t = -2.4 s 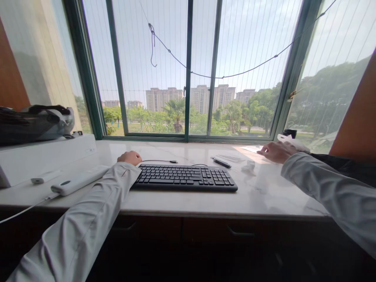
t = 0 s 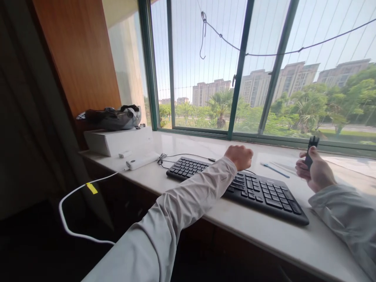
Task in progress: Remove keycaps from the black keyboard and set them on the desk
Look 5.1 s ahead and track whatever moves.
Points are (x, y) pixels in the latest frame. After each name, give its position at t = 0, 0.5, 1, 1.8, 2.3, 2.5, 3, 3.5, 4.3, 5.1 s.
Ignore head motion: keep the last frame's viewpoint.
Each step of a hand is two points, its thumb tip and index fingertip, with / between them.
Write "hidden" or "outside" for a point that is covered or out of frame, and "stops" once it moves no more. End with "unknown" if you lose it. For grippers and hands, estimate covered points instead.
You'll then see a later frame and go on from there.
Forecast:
black keycap puller tool: (311, 153) (310, 156) (309, 159) (293, 155) (286, 161) (285, 161) (297, 158) (287, 155) (316, 166) (313, 164)
left hand: (249, 160)/(249, 159) (243, 160)/(245, 158) (246, 166)/(248, 166) (263, 164)/(257, 166) (268, 171)/(262, 171) (266, 171)/(262, 171) (268, 174)/(263, 175) (268, 169)/(264, 171) (266, 176)/(262, 178) (266, 178)/(263, 179)

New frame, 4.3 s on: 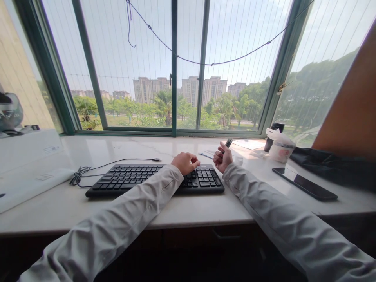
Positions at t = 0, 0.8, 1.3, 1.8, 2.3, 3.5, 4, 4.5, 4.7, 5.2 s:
left hand: (200, 163)/(198, 166) (200, 164)/(198, 166) (200, 165)/(198, 166) (200, 165)/(198, 167) (200, 165)/(198, 167) (211, 171)/(209, 169) (210, 169)/(208, 167) (212, 169)/(209, 168) (213, 170)/(210, 165) (214, 168)/(211, 164)
right hand: (220, 142)/(223, 152) (218, 142)/(221, 153) (219, 143)/(220, 153) (217, 143)/(219, 152) (216, 142)/(217, 153) (208, 147)/(215, 156) (208, 148)/(215, 157) (211, 145)/(219, 155) (216, 142)/(222, 152) (219, 140)/(220, 151)

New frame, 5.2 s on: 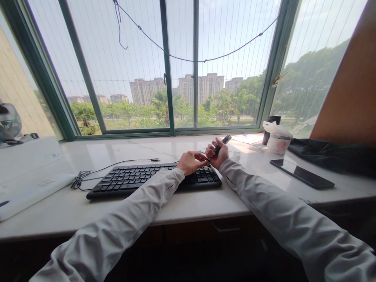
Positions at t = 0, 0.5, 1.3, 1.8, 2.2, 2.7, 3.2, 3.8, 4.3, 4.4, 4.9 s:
black keycap puller tool: (222, 144) (221, 146) (216, 141) (209, 143) (209, 143) (209, 143) (208, 144) (212, 150) stops
small black keycap: (208, 161) (207, 157) (202, 152) (197, 149) (198, 149) (198, 150) (198, 152) (209, 165) stops
left hand: (211, 163)/(208, 160) (208, 159)/(205, 158) (204, 154)/(203, 151) (200, 151)/(197, 148) (200, 151)/(196, 149) (201, 154)/(198, 150) (201, 156)/(198, 151) (205, 161)/(202, 159) (203, 161)/(203, 162) stops
right hand: (215, 136)/(217, 146) (215, 137)/(217, 147) (205, 138)/(206, 144) (199, 148)/(199, 151) (199, 148)/(200, 153) (199, 148)/(201, 154) (200, 151)/(201, 153) (209, 163)/(210, 162) stops

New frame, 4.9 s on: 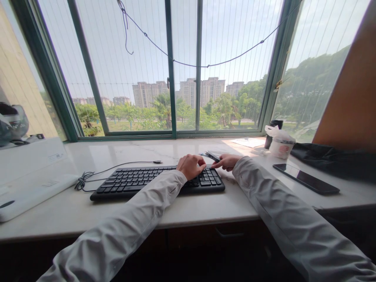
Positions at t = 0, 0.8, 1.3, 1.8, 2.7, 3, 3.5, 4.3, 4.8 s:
black keycap puller tool: (214, 157) (212, 157) (213, 158) (218, 143) (219, 146) (223, 149) (224, 149) (222, 148) (218, 148)
right hand: (210, 169)/(212, 167) (209, 169)/(212, 167) (211, 171)/(214, 168) (213, 140)/(214, 147) (212, 143)/(215, 149) (215, 144)/(219, 151) (219, 144)/(220, 151) (218, 143)/(219, 150) (214, 143)/(215, 151)

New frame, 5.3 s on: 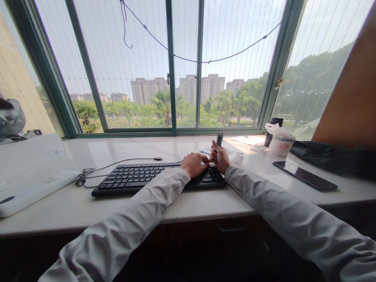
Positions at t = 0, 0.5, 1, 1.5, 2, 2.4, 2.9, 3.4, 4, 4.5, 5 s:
right hand: (213, 140)/(214, 149) (212, 140)/(215, 149) (213, 138)/(212, 148) (214, 139)/(216, 147) (211, 140)/(216, 149) (209, 142)/(214, 149) (210, 142)/(216, 150) (207, 144)/(213, 150) (210, 145)/(216, 151) (209, 146)/(214, 153) (208, 147)/(214, 154)

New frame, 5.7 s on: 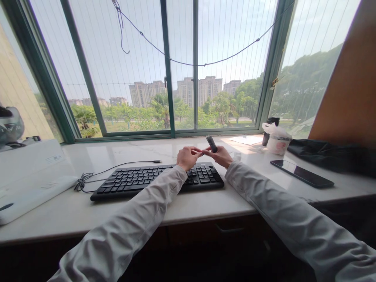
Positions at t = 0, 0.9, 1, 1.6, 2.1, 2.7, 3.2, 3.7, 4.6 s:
black keycap puller tool: (212, 145) (208, 155) (208, 155) (207, 158) (207, 157) (208, 153) (216, 142) (224, 143) (221, 145)
small black keycap: (201, 152) (184, 146) (183, 142) hidden hidden (189, 144) stops
left hand: (204, 153)/(202, 152) (185, 146)/(184, 145) (185, 144)/(183, 143) (190, 144)/(187, 142) (191, 146)/(189, 143) (192, 141)/(189, 140) (207, 162)/(203, 163) (208, 166)/(206, 167) (208, 168)/(209, 167)
right hand: (203, 152)/(205, 153) (211, 157)/(212, 158) (212, 158)/(213, 158) (213, 160)/(212, 160) (214, 159)/(213, 160) (213, 156)/(213, 157) (214, 142)/(214, 149) (215, 140)/(218, 149) (210, 145)/(215, 152)

